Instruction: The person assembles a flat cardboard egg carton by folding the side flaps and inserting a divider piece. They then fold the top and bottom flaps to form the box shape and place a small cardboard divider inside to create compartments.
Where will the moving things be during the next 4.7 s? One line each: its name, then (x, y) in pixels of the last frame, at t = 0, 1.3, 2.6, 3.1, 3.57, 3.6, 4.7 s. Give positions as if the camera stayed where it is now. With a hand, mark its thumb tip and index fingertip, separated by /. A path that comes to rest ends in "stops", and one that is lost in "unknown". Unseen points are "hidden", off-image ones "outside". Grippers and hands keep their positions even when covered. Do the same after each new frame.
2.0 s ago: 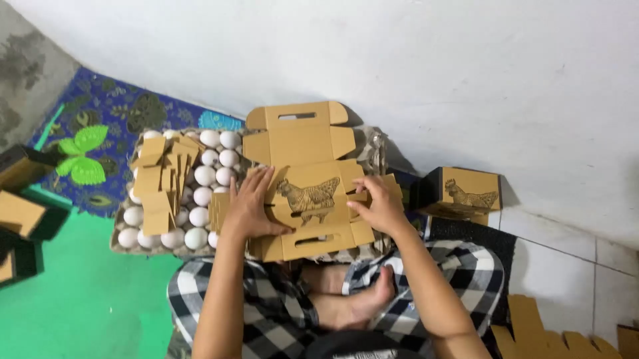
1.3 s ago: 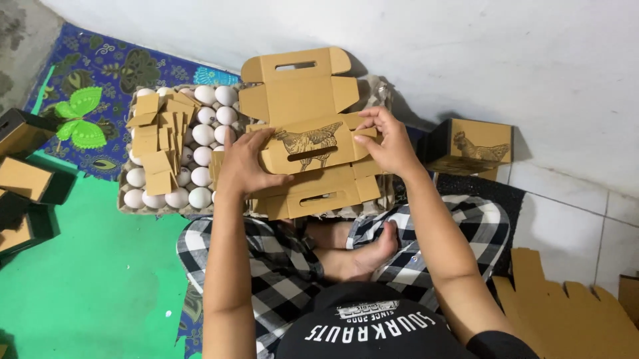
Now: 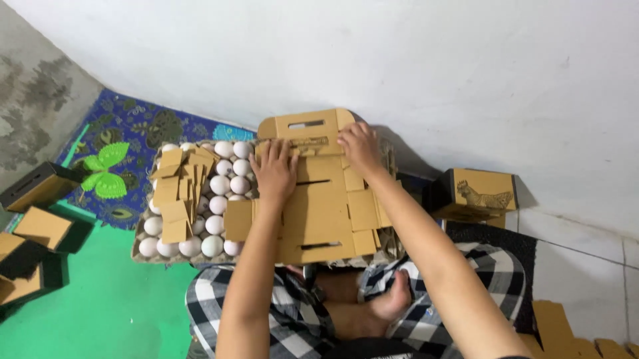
flat brown cardboard egg carton with chicken print: (312, 170) (309, 171) (311, 176) (312, 175) (310, 173) (309, 173) (311, 194)
left hand: (297, 155)/(288, 143) (346, 160)/(331, 138) (304, 161)/(278, 144) (336, 167)/(323, 142) (302, 168)/(274, 143) (301, 167)/(274, 143) (229, 155)/(233, 166)
right hand: (337, 141)/(339, 139) (327, 168)/(327, 139) (315, 170)/(331, 141) (329, 171)/(331, 140) (330, 162)/(361, 141) (335, 162)/(369, 143) (381, 233)/(397, 206)

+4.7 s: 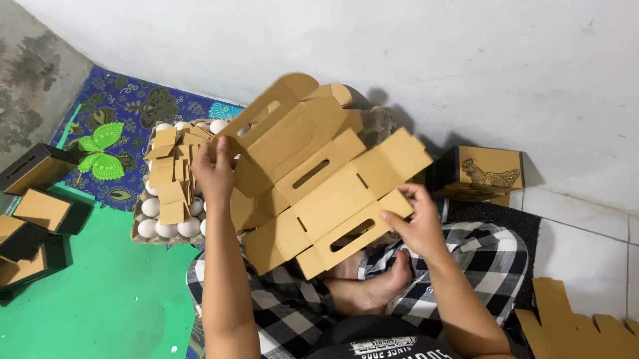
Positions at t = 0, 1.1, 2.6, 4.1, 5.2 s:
flat brown cardboard egg carton with chicken print: (310, 177) (278, 176) (278, 178) (277, 178) (274, 174)
left hand: (221, 140)/(226, 151) (337, 224)/(321, 161) (341, 187)/(325, 150) (318, 179)/(319, 151) (299, 190)/(295, 193)
right hand: (382, 215)/(399, 187) (364, 211)/(349, 174) (337, 194)/(349, 174) (348, 194)/(348, 174) (346, 193)/(347, 179)

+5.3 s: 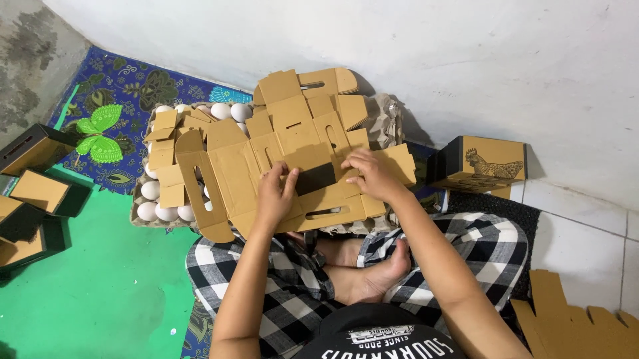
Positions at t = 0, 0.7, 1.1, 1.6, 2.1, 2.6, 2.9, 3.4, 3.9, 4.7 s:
flat brown cardboard egg carton with chicken print: (274, 160) (274, 160) (272, 162) (272, 161) (271, 160) (268, 141) stops
left hand: (297, 172)/(292, 177) (323, 190)/(295, 160) (305, 195)/(293, 163) (307, 198)/(288, 160) (299, 201)/(280, 154) (289, 178)/(294, 173) (321, 195)/(308, 179) (305, 174)/(298, 189) (307, 181)/(305, 176) (315, 186)/(303, 182)
right hand: (347, 182)/(346, 171) (312, 192)/(335, 175) (325, 191)/(337, 174) (311, 194)/(333, 171) (334, 194)/(336, 170) (330, 162)/(332, 163) (332, 178)/(332, 166) (326, 166)/(337, 171) (326, 173)/(329, 167) (319, 190)/(329, 163)

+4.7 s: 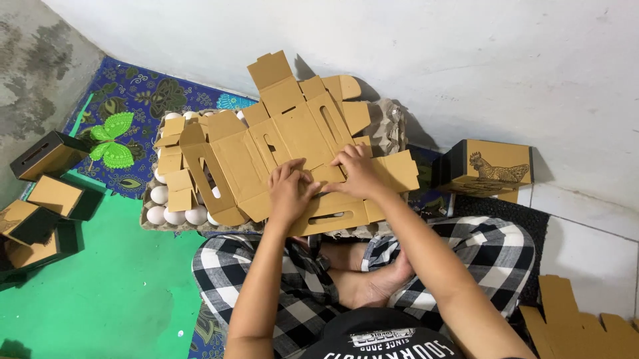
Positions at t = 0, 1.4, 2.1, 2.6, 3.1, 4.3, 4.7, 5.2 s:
flat brown cardboard egg carton with chicken print: (274, 147) (278, 147) (317, 144) stops
left hand: (319, 188)/(308, 184) (300, 195)/(295, 183) (324, 184)/(322, 178) (319, 180)/(318, 170) (319, 178)/(310, 174) (322, 182)/(311, 169) (321, 176)/(310, 166) (319, 226)/(306, 163)
right hand: (324, 192)/(334, 165) (352, 156)/(357, 126) (375, 193)/(380, 158) (362, 194)/(372, 197) (326, 200)/(317, 168) (328, 178)/(327, 151) (329, 175)/(330, 150) (323, 181)/(336, 179)

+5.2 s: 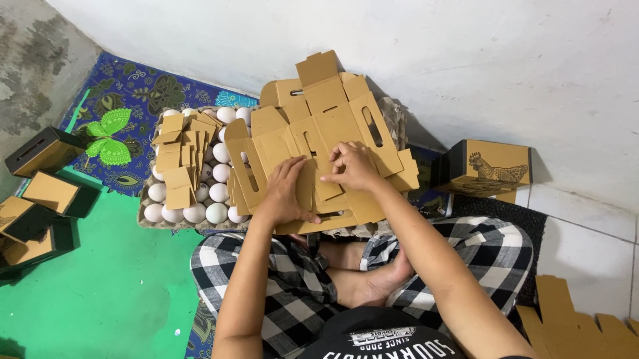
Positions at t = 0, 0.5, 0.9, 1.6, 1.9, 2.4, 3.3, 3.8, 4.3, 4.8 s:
flat brown cardboard egg carton with chicken print: (313, 144) (314, 145) (315, 145) (314, 144) (314, 143) (315, 142) (320, 147) (361, 136) stops
left hand: (318, 226)/(306, 162) (287, 200)/(280, 168) (283, 181)/(281, 169) (287, 192)/(282, 177) (278, 198)/(281, 175) (287, 190)/(283, 177) (252, 195)/(246, 184) (312, 214)/(297, 172) (294, 200)/(293, 172) (294, 174)/(287, 163)
right hand: (323, 180)/(335, 179) (325, 183)/(312, 162) (325, 187)/(311, 175) (295, 196)/(309, 176) (305, 187)/(309, 173) (289, 193)/(308, 175) (389, 132)/(395, 111) (439, 135)/(451, 119) (332, 164)/(330, 167) (324, 196)/(316, 176)

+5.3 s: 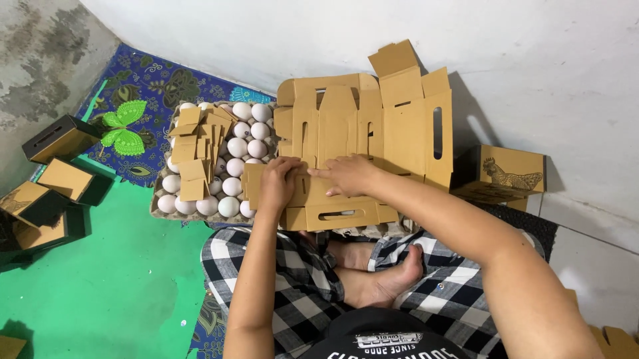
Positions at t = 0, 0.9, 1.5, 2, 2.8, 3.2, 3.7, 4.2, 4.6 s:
flat brown cardboard egg carton with chicken print: (372, 137) (374, 140) (374, 141) (372, 140) (373, 141) (373, 141) (372, 145) (366, 144) (352, 122)
left hand: (297, 169)/(302, 167) (302, 172)/(303, 167) (300, 171)/(299, 167) (291, 176)/(292, 164) (299, 176)/(292, 156) (298, 178)/(291, 157) (294, 170)/(283, 158) (312, 191)/(313, 194) (294, 222)/(306, 208)
right hand: (327, 193)/(312, 172) (304, 172)/(319, 149) (304, 176)/(320, 154) (321, 174)/(320, 153) (304, 179)/(319, 154) (314, 174)/(319, 153) (425, 114)/(449, 92) (428, 130)/(433, 126) (407, 127)/(419, 124)

